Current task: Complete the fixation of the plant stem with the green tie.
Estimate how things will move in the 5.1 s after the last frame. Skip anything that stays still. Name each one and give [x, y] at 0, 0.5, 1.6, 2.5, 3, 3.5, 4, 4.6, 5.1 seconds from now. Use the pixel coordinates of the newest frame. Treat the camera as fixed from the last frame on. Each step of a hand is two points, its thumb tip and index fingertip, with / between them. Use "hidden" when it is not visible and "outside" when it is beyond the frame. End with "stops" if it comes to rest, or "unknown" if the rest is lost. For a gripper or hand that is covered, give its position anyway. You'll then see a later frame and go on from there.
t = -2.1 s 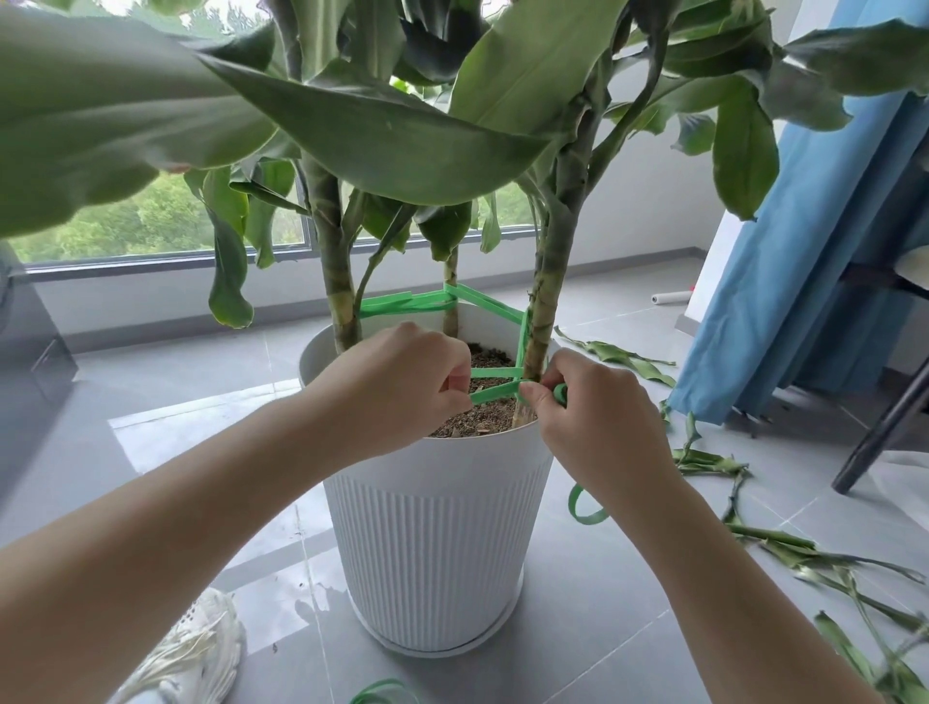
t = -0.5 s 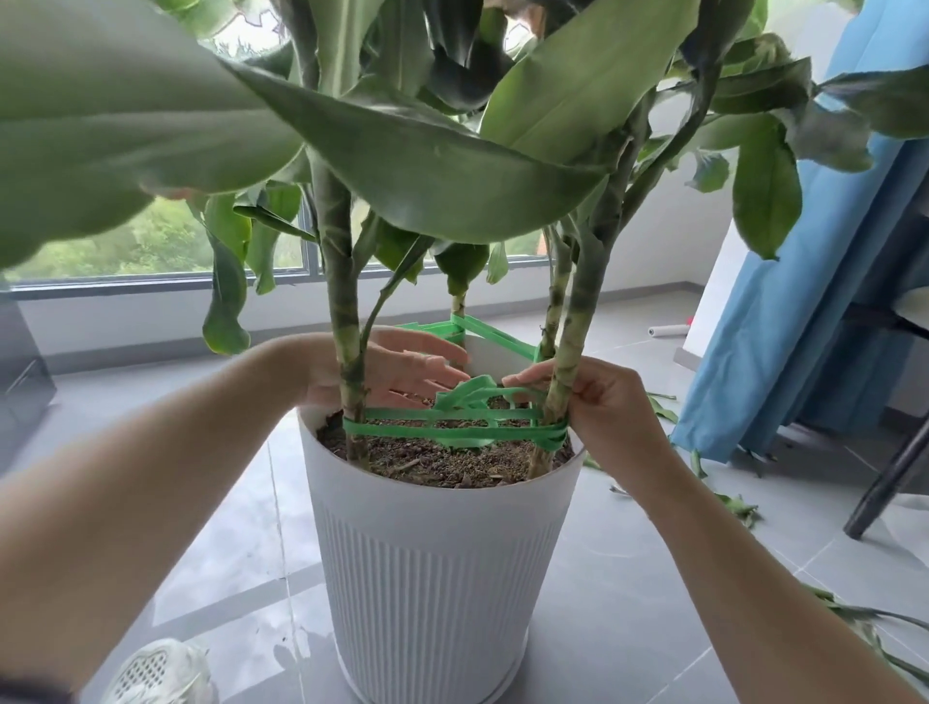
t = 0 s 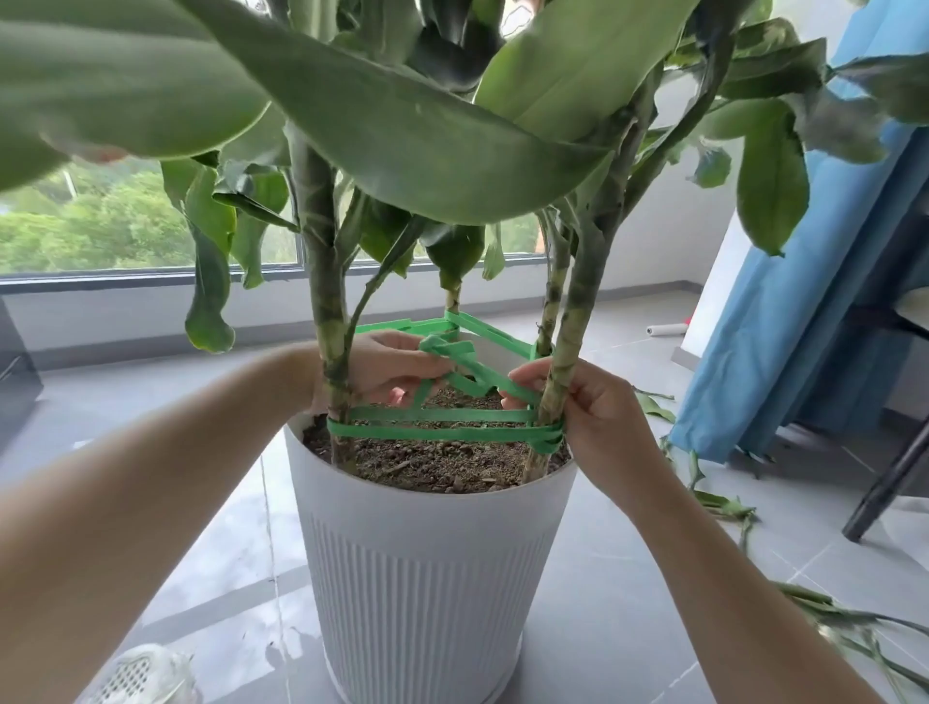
green plant tie strip: [457, 404] [443, 408] [446, 418] [445, 416] [438, 422] [440, 422] [442, 429] [413, 437] [411, 446]
right hand: [541, 391]/[516, 381] [545, 408]/[509, 397] [542, 411]/[509, 403] [542, 411]/[508, 404] [534, 407]/[519, 416] [554, 416]/[514, 414] [590, 451]/[571, 399] [466, 447]/[457, 467] [448, 461]/[447, 480]

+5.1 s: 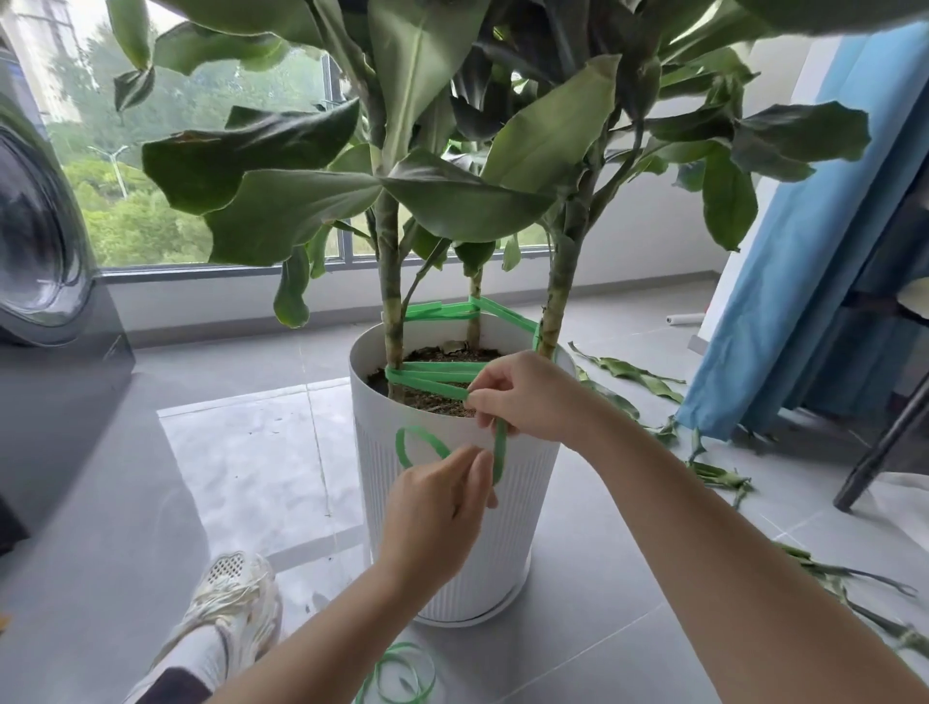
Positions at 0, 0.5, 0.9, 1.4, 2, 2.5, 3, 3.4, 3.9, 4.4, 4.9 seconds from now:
green plant tie strip: [443, 382] [475, 372] [470, 364] [455, 351] [450, 345] [448, 341] [461, 345] [457, 341] stops
left hand: [481, 448]/[494, 474] [379, 393]/[418, 398] [339, 363]/[372, 374] [428, 326]/[424, 343] [442, 345]/[441, 335] [455, 350]/[469, 332] [451, 353]/[443, 351] [394, 360]/[401, 367] [389, 365]/[400, 366] [381, 368]/[388, 372] [399, 376]/[371, 399]
right hand: [467, 394]/[467, 407] [575, 377]/[568, 395] [551, 357]/[548, 369] [525, 357]/[513, 344] [503, 352]/[490, 344] [499, 362]/[487, 352] [499, 363]/[484, 347] [550, 360]/[521, 355] [558, 361]/[520, 363] stops

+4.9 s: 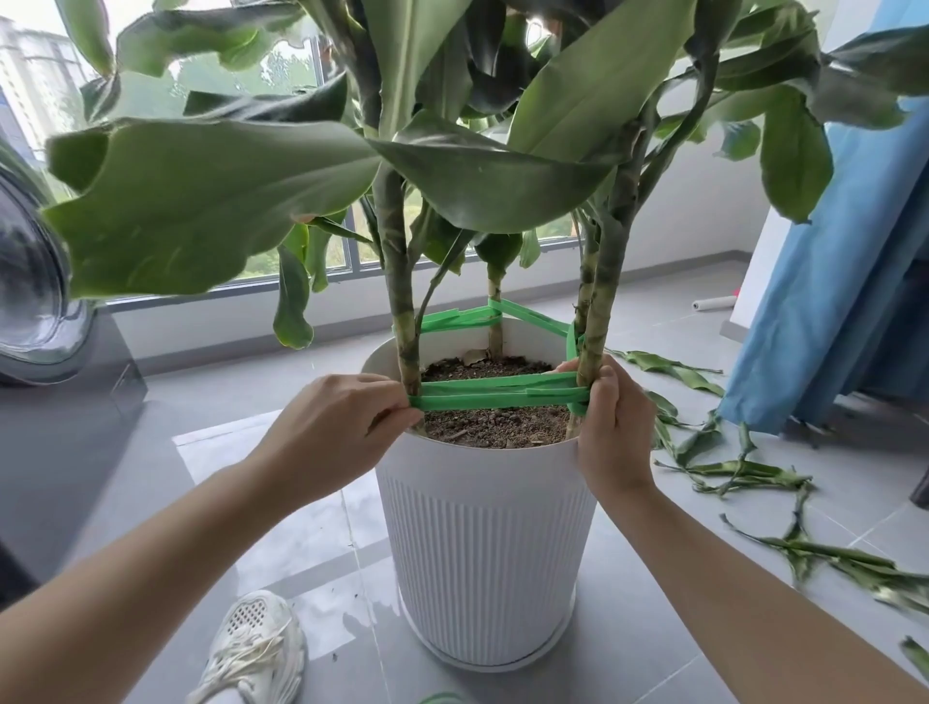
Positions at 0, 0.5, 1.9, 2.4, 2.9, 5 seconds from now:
green plant tie strip: [496, 392] [500, 391] [560, 371] stops
left hand: [417, 405]/[387, 433] [433, 397]/[412, 427] [417, 439]/[391, 433] [459, 451]/[424, 460] [493, 456]/[451, 468] [464, 466]/[432, 478]
right hand: [611, 374]/[561, 374] [609, 369]/[560, 371] [521, 434]/[603, 400] [555, 413]/[604, 366] [564, 391]/[617, 381] [560, 413]/[548, 427]

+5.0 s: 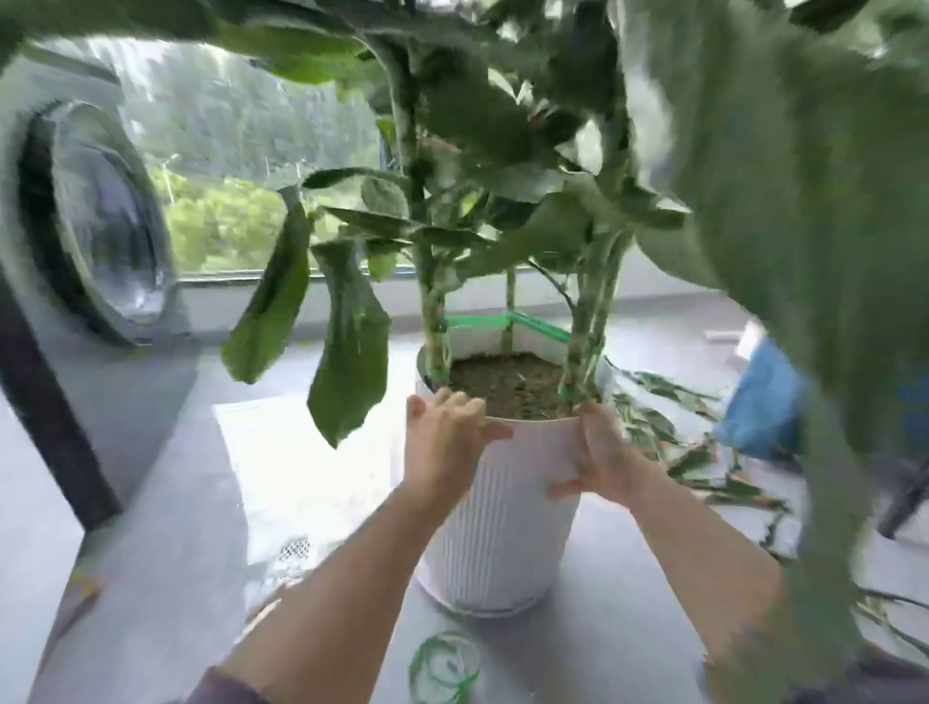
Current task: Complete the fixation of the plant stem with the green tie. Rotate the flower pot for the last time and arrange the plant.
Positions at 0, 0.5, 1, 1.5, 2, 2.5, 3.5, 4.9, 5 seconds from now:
green plant tie strip: [443, 669] [443, 669] [443, 669] [443, 669] [443, 669] [445, 665] [489, 524] [422, 387] [422, 386]
left hand: [494, 436]/[468, 443] [535, 445]/[500, 452] [529, 431]/[491, 445] [500, 482]/[501, 427] [422, 596]/[432, 592] [428, 612]/[433, 600] [497, 475]/[500, 476] [476, 329]/[479, 326] [486, 327]/[482, 325]
right hand: [571, 405]/[561, 415] [588, 400]/[567, 418] [584, 404]/[572, 412] [592, 424]/[578, 416] [502, 626]/[497, 640] [474, 648]/[471, 652] [554, 478]/[544, 489] [527, 330]/[540, 343] [513, 336]/[521, 347]

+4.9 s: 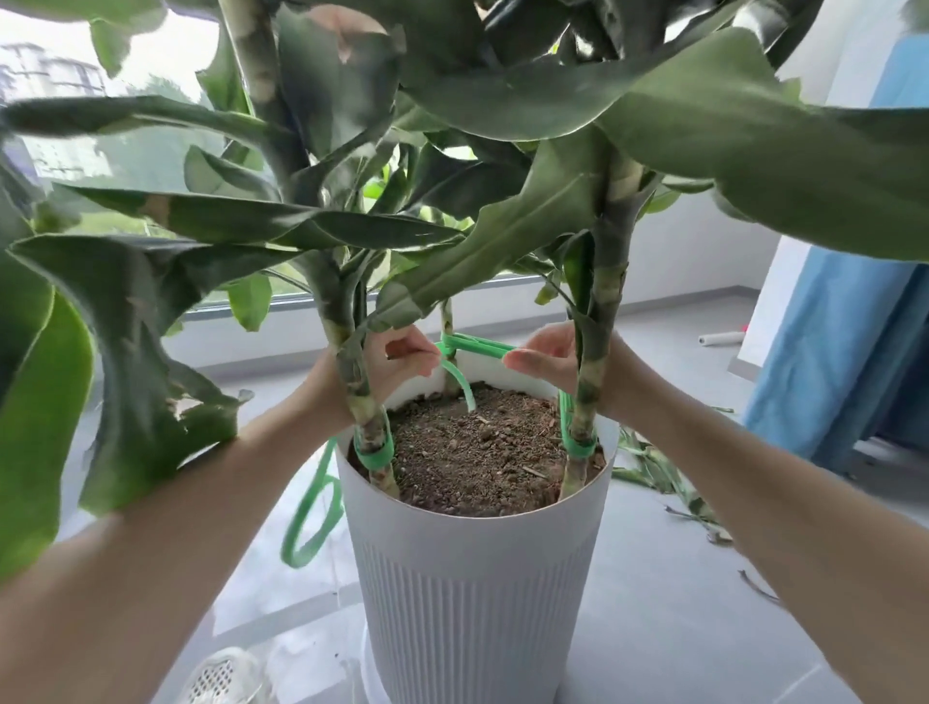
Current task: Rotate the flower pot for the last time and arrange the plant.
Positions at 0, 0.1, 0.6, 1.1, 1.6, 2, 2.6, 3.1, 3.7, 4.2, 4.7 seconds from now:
green plant tie strip: [331, 472] [329, 472] [453, 381] [460, 446] [444, 499] [453, 495] [492, 510] [522, 514] [548, 504] [557, 498] [573, 484]
left hand: [432, 361]/[435, 358] [445, 358]/[439, 356] [393, 376]/[400, 371] [350, 441]/[349, 443] [382, 486]/[388, 513] [427, 486]/[412, 541] [450, 452]/[439, 487] [495, 475]/[506, 469] [514, 460]/[521, 457] [515, 463]/[522, 456] [523, 456]/[520, 459]
right hand: [501, 360]/[521, 377] [481, 370]/[496, 383] [559, 387]/[545, 382] [596, 436]/[597, 430] [597, 482]/[615, 501] [540, 461]/[532, 457] [546, 441]/[553, 436] [535, 440]/[571, 441] [537, 444]/[566, 452] [560, 481]/[566, 439] [586, 450]/[597, 443]

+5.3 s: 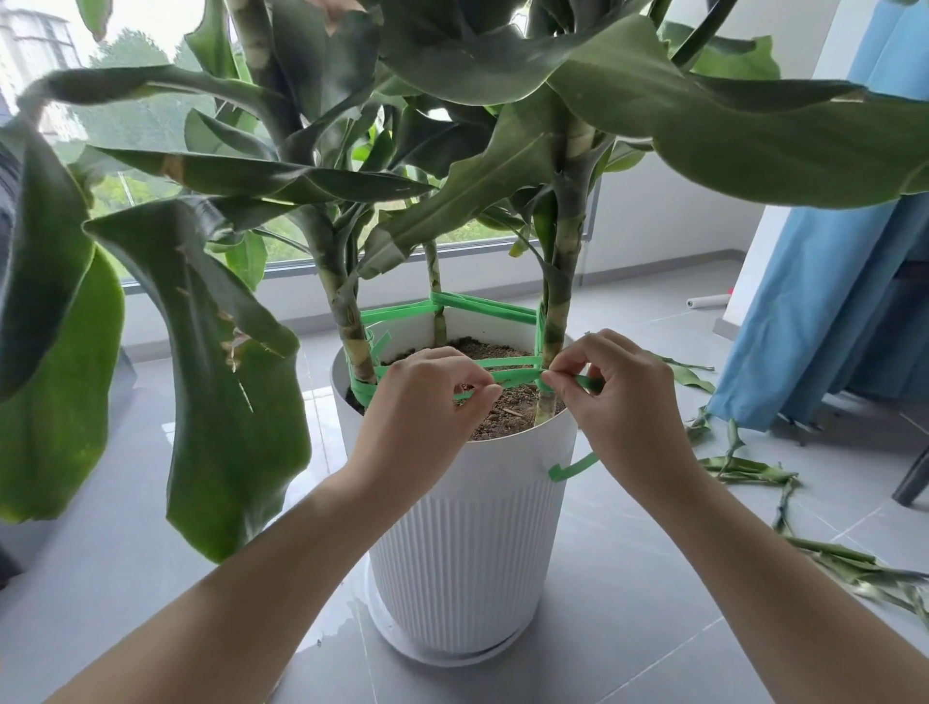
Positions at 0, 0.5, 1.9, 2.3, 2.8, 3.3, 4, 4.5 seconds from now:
green plant tie strip: [511, 376] [516, 375] [512, 387] [520, 381] [523, 379] [503, 374] [465, 374] [462, 376]
left hand: [498, 383]/[497, 385] [505, 363]/[507, 363] [498, 362]/[504, 366] [499, 364]/[507, 377] [496, 368]/[495, 388] [464, 367]/[470, 362] [420, 312]/[408, 313] [472, 348]/[500, 332]
right hand: [546, 379]/[559, 379] [548, 378]/[563, 378] [558, 403]/[569, 402] [561, 378]/[564, 375] [556, 373]/[559, 369] [564, 352]/[568, 342] [557, 354]/[521, 351] [556, 359]/[518, 357]

